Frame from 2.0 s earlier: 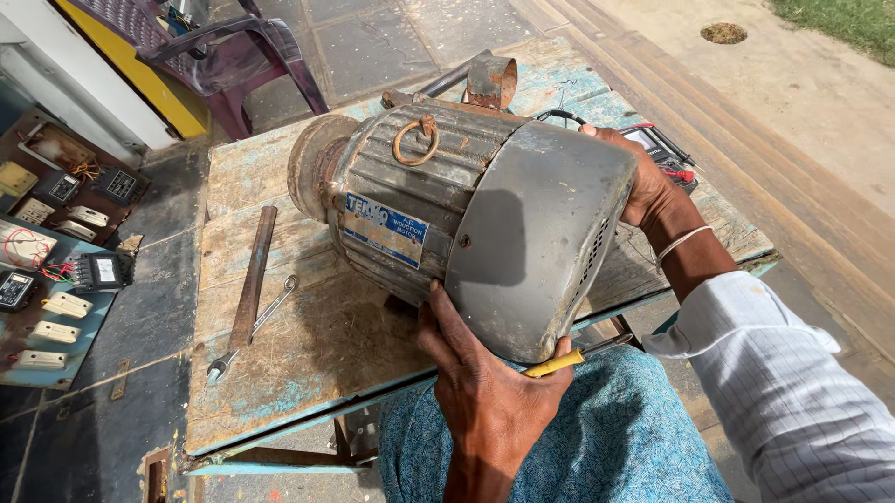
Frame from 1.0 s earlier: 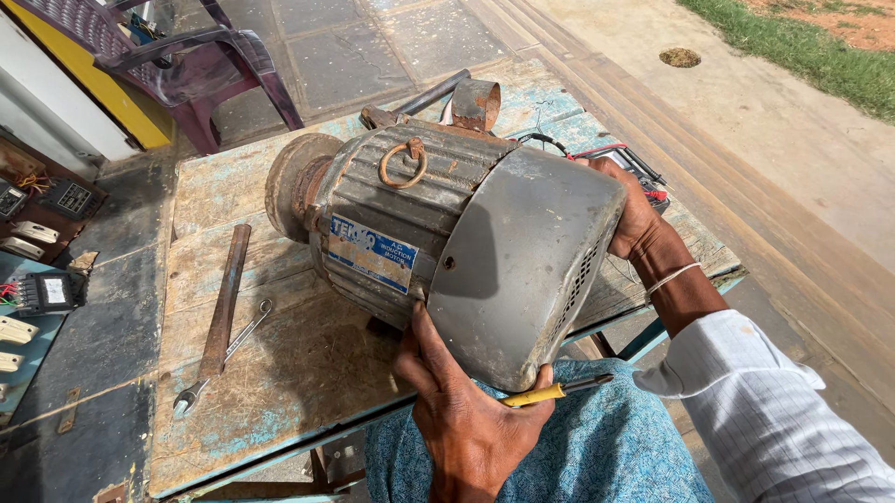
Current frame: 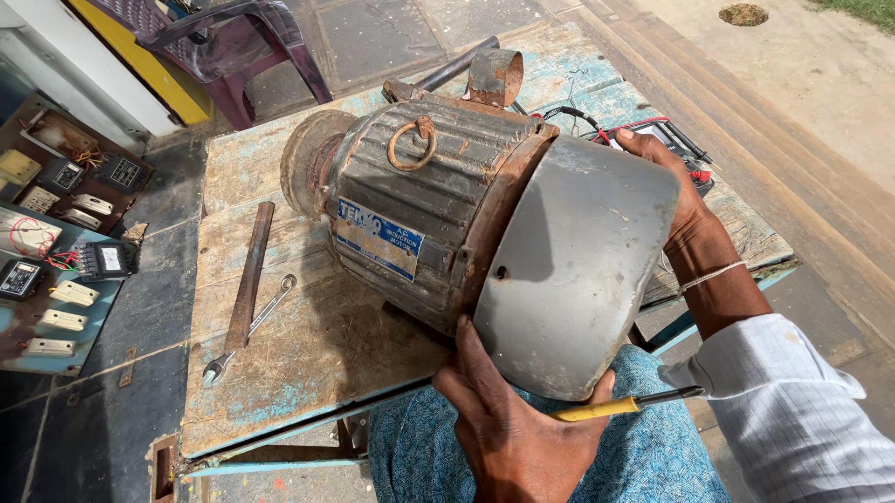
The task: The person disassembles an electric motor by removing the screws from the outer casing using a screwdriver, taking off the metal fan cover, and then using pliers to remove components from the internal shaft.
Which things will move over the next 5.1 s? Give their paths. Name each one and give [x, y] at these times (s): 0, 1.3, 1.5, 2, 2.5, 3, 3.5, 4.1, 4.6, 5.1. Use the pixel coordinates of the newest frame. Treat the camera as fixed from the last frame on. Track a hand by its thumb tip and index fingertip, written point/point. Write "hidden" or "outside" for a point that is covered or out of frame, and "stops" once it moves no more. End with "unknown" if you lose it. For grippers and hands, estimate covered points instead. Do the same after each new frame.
grey metal fan cover: [576, 265] [822, 302] [823, 158] [619, 36] [572, 47] [586, 51] [581, 59] stops
green and yellow screwdriver: [598, 409] [673, 385] [668, 363] [545, 269] [535, 300] [547, 283] [593, 348] [685, 275] [576, 159] [527, 102]
left hand: [601, 387]/[455, 313] [686, 368]/[611, 242] [649, 316]/[608, 242] [517, 253]/[496, 191] [485, 252]/[488, 219] [509, 254]/[498, 195] [545, 320]/[539, 253] [566, 325]/[506, 266] [413, 193]/[310, 187] [401, 204]/[319, 181]

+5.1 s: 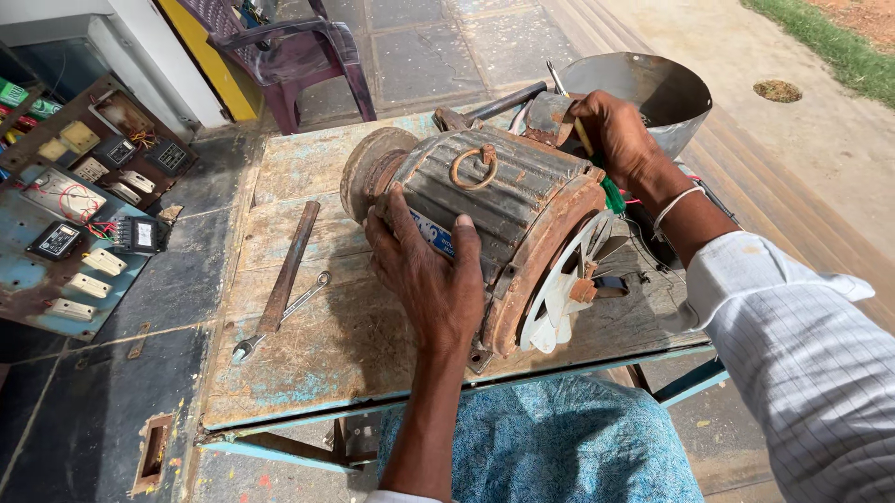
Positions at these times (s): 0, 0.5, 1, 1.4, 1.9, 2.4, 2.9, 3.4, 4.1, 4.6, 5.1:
electric motor: [475, 231] [476, 228] [477, 227] [472, 214] [461, 215] [465, 204] stops
green and yellow screwdriver: [586, 145] [556, 92] [618, 219] [604, 252] [616, 189] [617, 248] [644, 222] [680, 229] [644, 289] stops
left hand: [464, 223]/[390, 191] [466, 230]/[394, 191] [466, 231]/[387, 191] [415, 202]/[383, 144] [398, 207]/[372, 151] [343, 308]/[325, 282] [321, 304]/[300, 276] [437, 264]/[435, 231] [604, 255]/[588, 198] [593, 193]/[556, 146] [592, 204]/[554, 157]
right hand: [583, 106]/[571, 117] [555, 102]/[542, 119] [559, 112]/[547, 126] [563, 126]/[557, 151] [622, 133]/[593, 179] [623, 254]/[616, 257] [652, 228]/[637, 234] [688, 219]/[687, 215] [666, 313]/[655, 281] [599, 126]/[584, 117] [532, 161]/[524, 151]

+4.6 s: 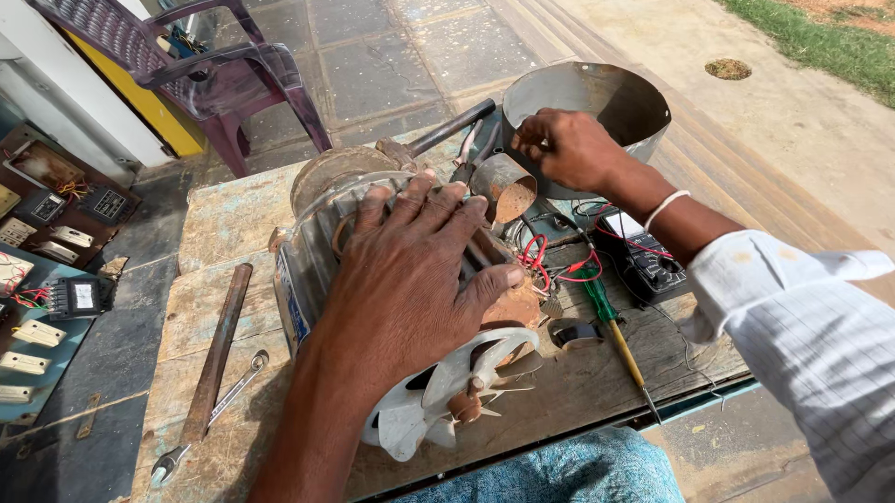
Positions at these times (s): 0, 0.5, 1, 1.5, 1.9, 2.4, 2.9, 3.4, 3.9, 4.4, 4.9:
pink-handled pliers: [470, 144] [468, 147] [497, 86] [759, 322] [639, 498] [556, 495] [560, 455] [564, 461] [546, 489] [552, 484] [558, 482]
left hand: [517, 271]/[470, 205] [520, 281]/[473, 216] [501, 276]/[461, 209] [453, 330]/[441, 271] [441, 452]/[445, 345] [474, 444]/[458, 337] [474, 432]/[460, 339] [473, 428]/[462, 338] [467, 426]/[463, 339] [465, 424]/[462, 341] [471, 430]/[464, 344]
right hand: [535, 155]/[517, 145] [476, 189]/[466, 178] [498, 86]/[514, 68] [879, 258]/[825, 262] [628, 455]/[595, 442] outside/[531, 488] outside/[572, 418] outside/[585, 426] outside/[577, 469] outside/[581, 461] outside/[580, 450]

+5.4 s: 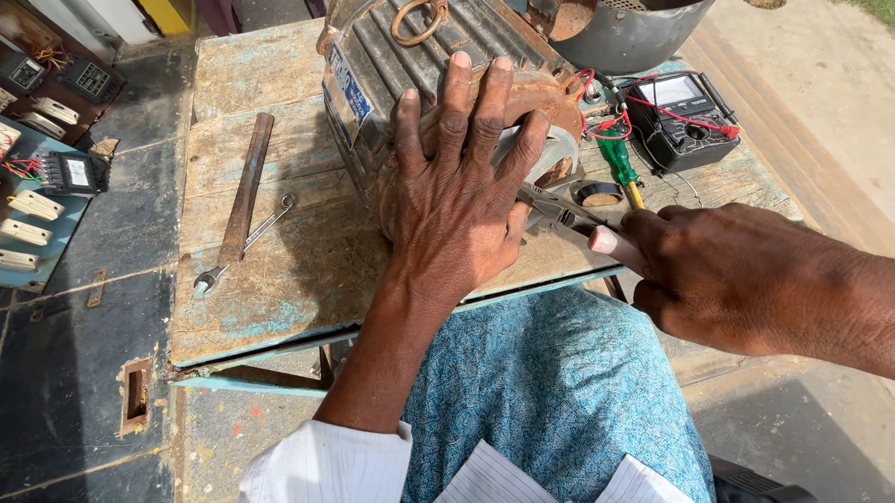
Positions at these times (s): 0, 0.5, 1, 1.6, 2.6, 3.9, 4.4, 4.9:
pink-handled pliers: [604, 235] [609, 242] [609, 249] [613, 245] [626, 238] [638, 214] [631, 233] [625, 234]
left hand: [524, 213]/[545, 108] [524, 207]/[545, 105] [525, 203]/[551, 108] [527, 212]/[551, 107] [528, 184]/[550, 98] stops
right hand: [628, 286]/[642, 251] [644, 310]/[642, 243] [638, 300]/[622, 239] [651, 307]/[637, 239] [693, 318]/[700, 296] [673, 265]/[661, 231] [697, 312]/[700, 290] [673, 305]/[673, 269]

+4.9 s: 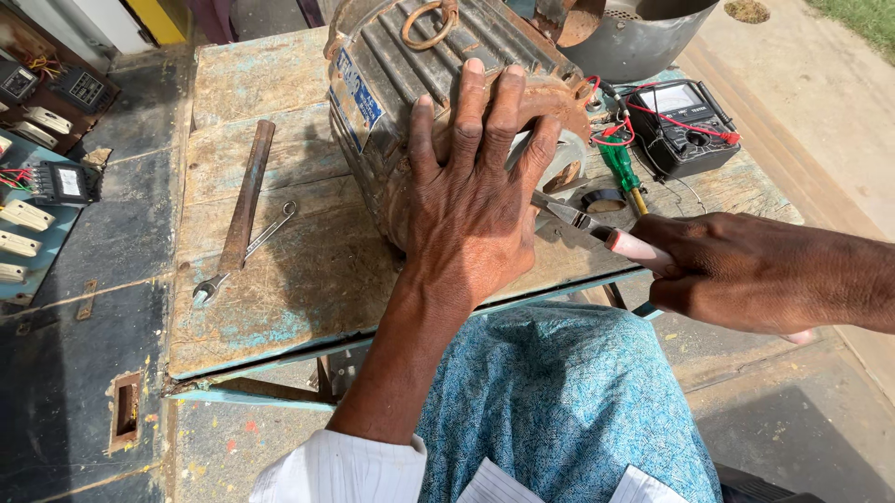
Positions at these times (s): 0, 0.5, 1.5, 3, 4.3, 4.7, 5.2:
pink-handled pliers: [621, 242] [638, 208] [662, 177] [637, 153] [643, 158] [644, 157] [641, 148]
left hand: [526, 199]/[560, 113] [536, 208]/[561, 119] [540, 211]/[562, 117] [543, 216]/[564, 115] [552, 223]/[564, 114] stops
right hand: [668, 310]/[668, 276] [680, 247]/[701, 238] [685, 201]/[672, 176] [687, 157]/[632, 115] [693, 178]/[662, 124] [690, 184]/[669, 116] [709, 170]/[696, 107]

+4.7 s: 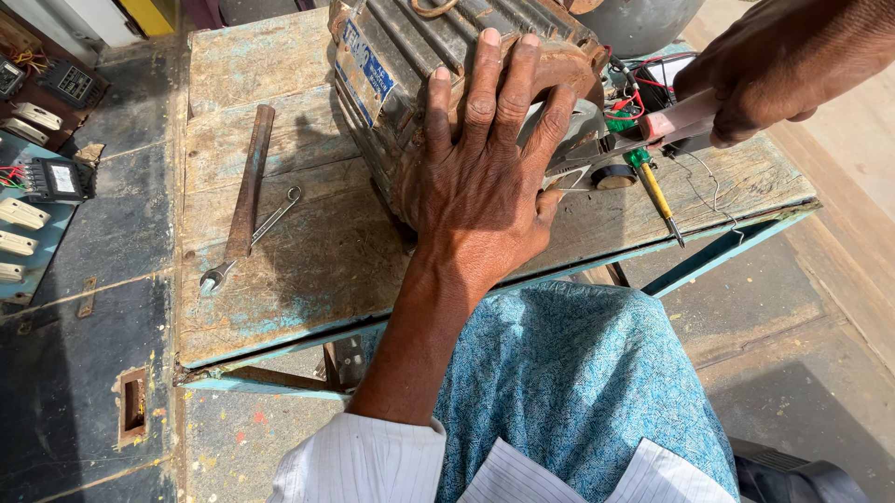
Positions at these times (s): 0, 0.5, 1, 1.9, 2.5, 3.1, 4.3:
pink-handled pliers: [653, 126] [650, 117] [654, 127] [656, 146] [664, 134] [749, 226] [690, 183]
left hand: [560, 196]/[575, 80] [559, 192]/[572, 79] [555, 190]/[574, 79] [556, 193]/[571, 80] [550, 190]/[568, 81] [552, 212]/[574, 128] [510, 234]/[485, 180]
right hand: [702, 151]/[679, 83] [721, 137]/[707, 71] [710, 161]/[725, 118] [729, 159]/[725, 138] [762, 158]/[746, 120] [744, 258]/[763, 241] [650, 219]/[668, 187]

